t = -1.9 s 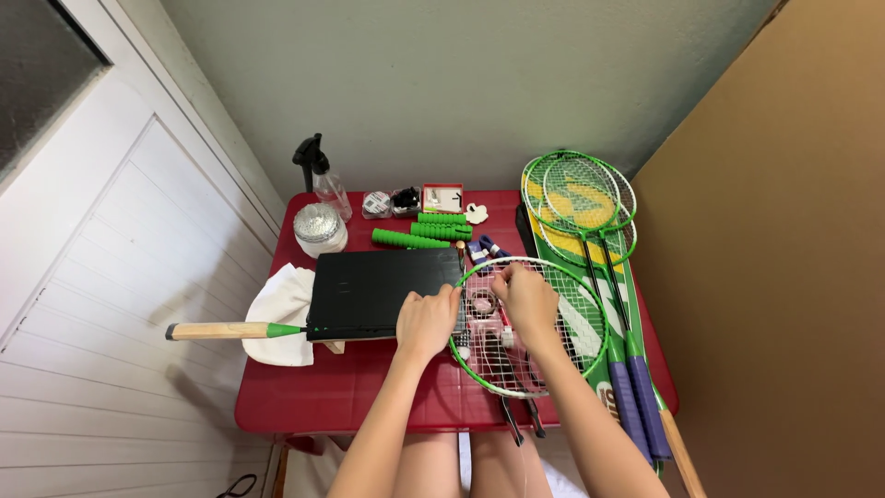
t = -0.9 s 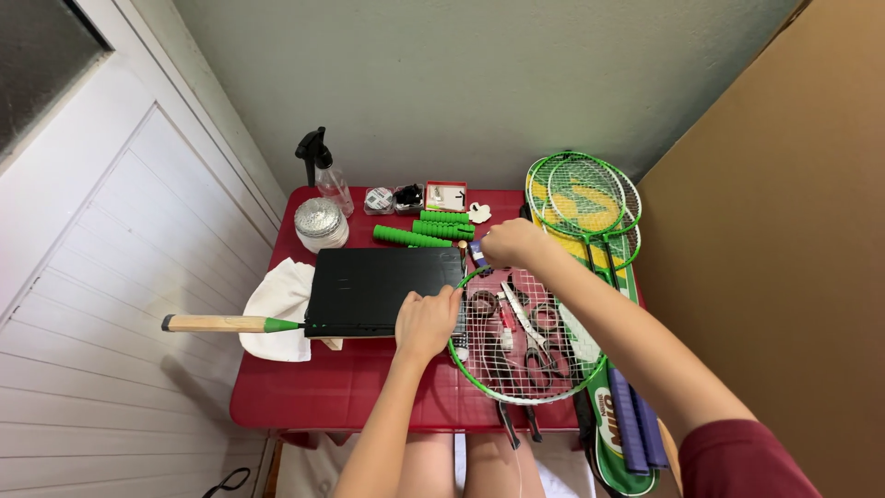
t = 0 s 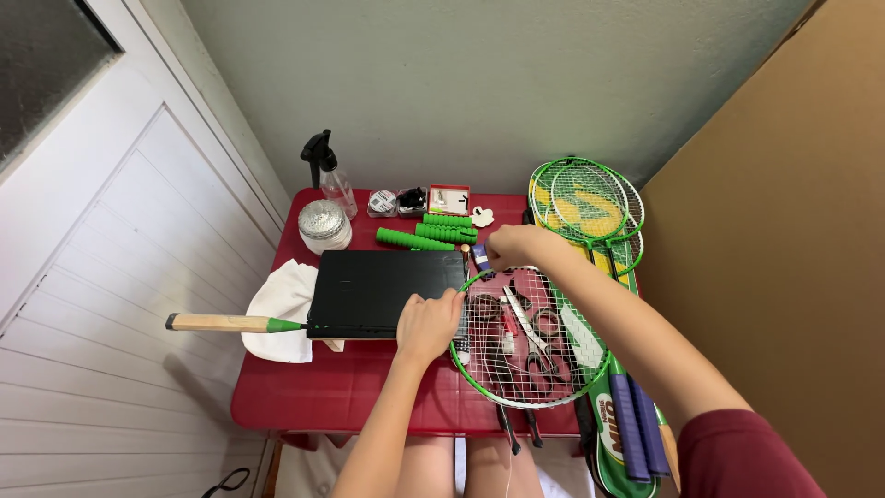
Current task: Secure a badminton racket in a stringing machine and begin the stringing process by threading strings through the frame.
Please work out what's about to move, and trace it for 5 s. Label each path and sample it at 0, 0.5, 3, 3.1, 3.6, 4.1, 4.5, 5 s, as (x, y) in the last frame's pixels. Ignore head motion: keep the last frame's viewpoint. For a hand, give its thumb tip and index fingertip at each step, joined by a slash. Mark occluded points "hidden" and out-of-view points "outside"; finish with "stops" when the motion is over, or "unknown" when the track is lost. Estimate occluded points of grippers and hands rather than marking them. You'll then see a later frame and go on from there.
screwdriver with red-and-white flag-pattern handle: hidden hidden hidden (612, 367) (526, 271) (536, 220) (665, 39) (638, 266)
thin white racket string: (495, 274) (493, 278) (487, 436) (487, 436) (494, 274) (500, 237) (514, 220) (494, 216)

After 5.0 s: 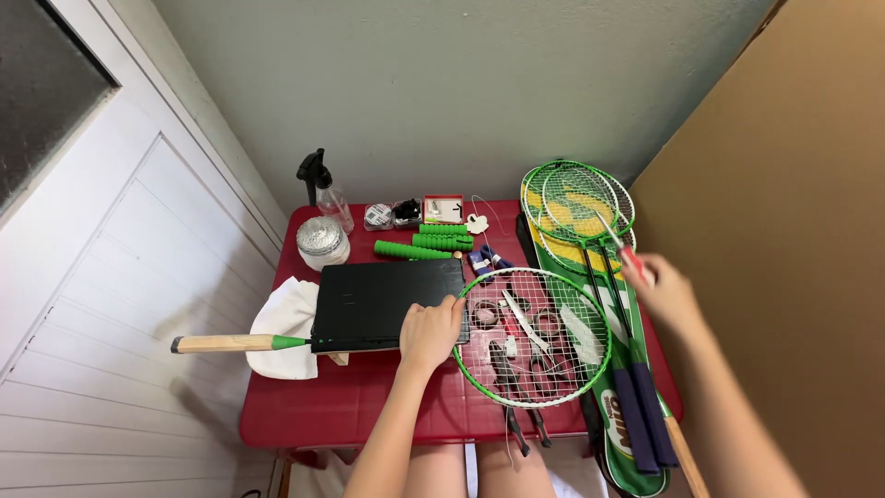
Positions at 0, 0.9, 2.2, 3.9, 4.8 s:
screwdriver with red-and-white flag-pattern handle: (631, 260) (634, 308) hidden (622, 347) (622, 347)
thin white racket string: (491, 219) (491, 219) (489, 226) hidden (486, 289)
left hand: (460, 301)/(450, 315) (520, 448)/(517, 464) (464, 299)/(456, 314) stops
right hand: (627, 267)/(636, 258) (621, 318)/(641, 309) (490, 239)/(487, 250) unknown

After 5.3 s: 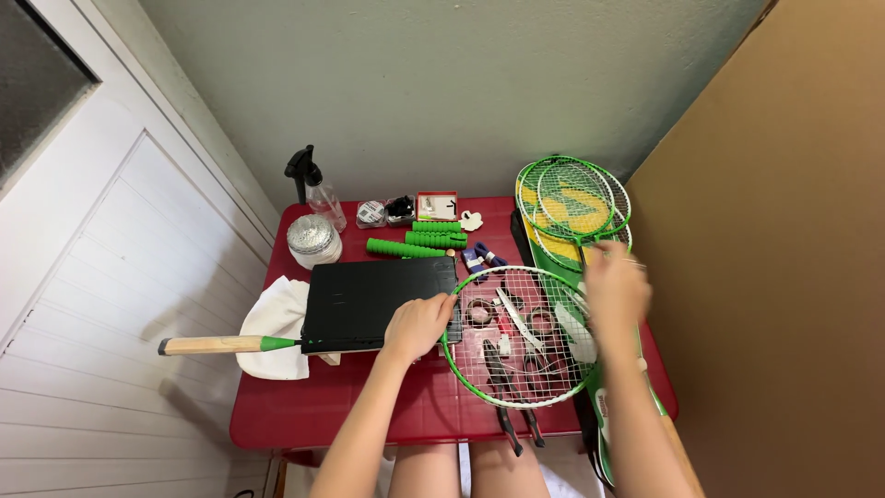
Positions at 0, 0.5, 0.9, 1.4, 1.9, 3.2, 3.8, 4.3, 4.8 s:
screwdriver with red-and-white flag-pattern handle: (607, 339) (602, 335) (615, 294) (557, 263) (506, 249) (555, 228) (586, 313) (560, 305) (564, 305)
thin white racket string: (475, 280) (474, 273) (475, 268) (473, 269) (475, 265) hidden (470, 383) (475, 378) (480, 370)
left hand: (452, 298)/(444, 314) (469, 267)/(471, 267) (465, 275)/(461, 270) (470, 275)/(464, 276) (454, 282)/(453, 284) (453, 293)/(452, 284) (472, 389)/(465, 381) (478, 374)/(469, 374) (480, 369)/(470, 372)
right hand: (584, 259)/(594, 257) (603, 347)/(614, 332) (624, 312)/(635, 295) (581, 276)/(577, 254) (536, 252)/(518, 236) (572, 248)/(579, 225) (599, 331)/(593, 327) (569, 321)/(568, 314) (569, 321)/(567, 316)

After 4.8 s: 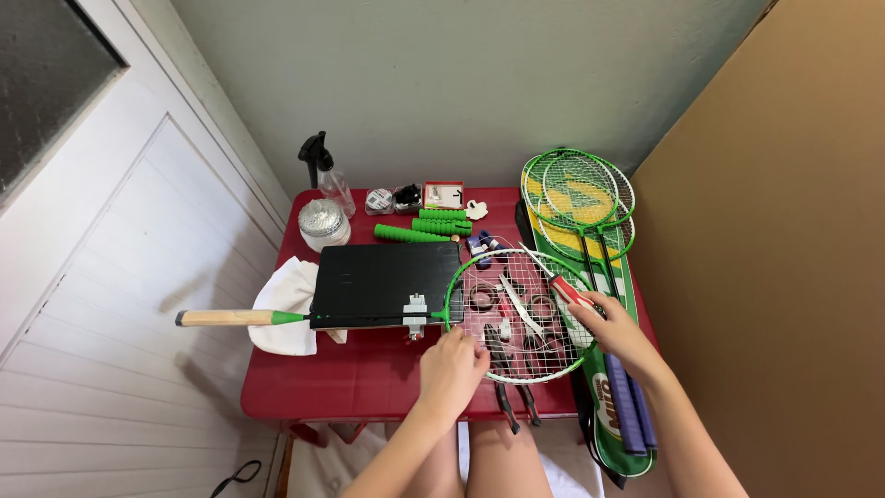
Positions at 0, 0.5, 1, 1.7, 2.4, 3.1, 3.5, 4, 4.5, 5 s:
screwdriver with red-and-white flag-pattern handle: (567, 292) (575, 293) (547, 338) (519, 357) (520, 372) (536, 383) (513, 378) (522, 376) (518, 398) (523, 400)
thin white racket string: (483, 354) (468, 360) (471, 369) (471, 366) (470, 368) (467, 366) (475, 373) (474, 374) (471, 390) (477, 390)
left hand: (483, 354)/(473, 356) (468, 360)/(460, 359) (470, 370)/(475, 373) (474, 366)/(476, 372) (467, 362)/(467, 375) (459, 364)/(464, 377) (462, 335)/(460, 360) (464, 334)/(452, 363) stops
right hand: (571, 308)/(569, 304) (581, 308)/(586, 293) (566, 357)/(558, 323) (521, 382)/(527, 356) (524, 395)/(530, 363) (563, 412)/(533, 368) (544, 394)/(525, 365) (540, 396)/(528, 371) (540, 419)/(520, 390) (539, 422)/(519, 398)

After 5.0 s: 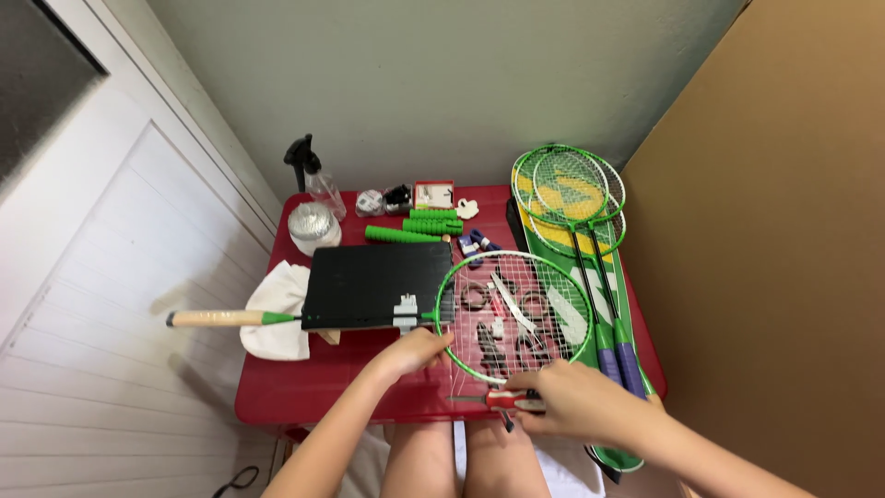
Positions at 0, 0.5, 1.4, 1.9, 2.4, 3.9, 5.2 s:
screwdriver with red-and-white flag-pattern handle: (505, 398) (494, 403) (485, 412) (467, 447) hidden (601, 329) (601, 329)
thin white racket string: (458, 390) (454, 392) (453, 399) (449, 412) (446, 400) (447, 403) (461, 396)
left hand: (451, 335)/(438, 364) (444, 286)/(434, 292) (444, 284)/(434, 294) (443, 283)/(433, 294) (443, 281)/(434, 292) (452, 284)/(436, 271) (442, 282)/(441, 282)
right hand: (518, 419)/(500, 396) (508, 418)/(496, 397) (502, 422)/(485, 397) (480, 458)/(466, 441) unknown

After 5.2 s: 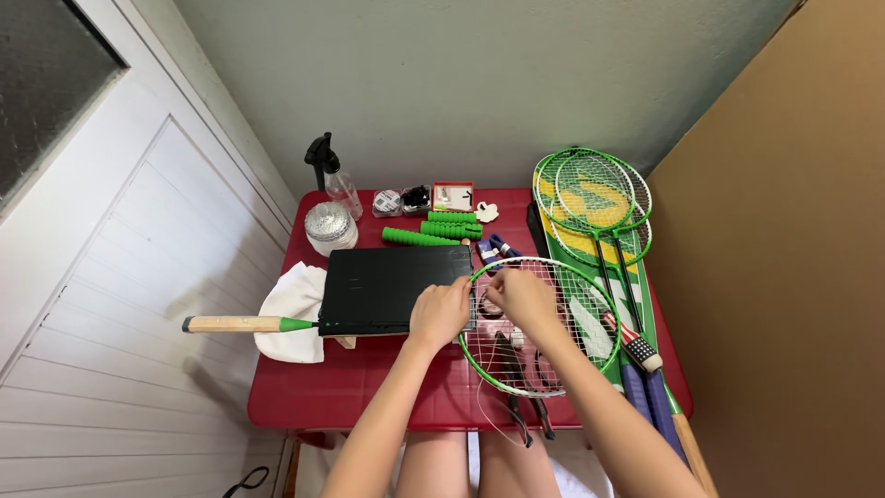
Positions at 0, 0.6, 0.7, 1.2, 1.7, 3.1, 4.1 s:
screwdriver with red-and-white flag-pattern handle: (632, 342) (632, 342) (635, 332) (652, 283) (510, 247) (521, 216) (803, 38)
thin white racket string: (483, 404) (482, 396) (480, 398) (480, 398) (479, 397) (482, 246) hidden
left hand: (467, 287)/(465, 287) (468, 286)/(467, 286) (468, 287)/(467, 287) (467, 286)/(458, 305) stops
right hand: (491, 290)/(497, 289) (523, 275)/(537, 271) (591, 272)/(602, 264) (639, 303)/(656, 293) (520, 255)/(516, 235) (529, 230)/(538, 207) (818, 97)/(861, 87)

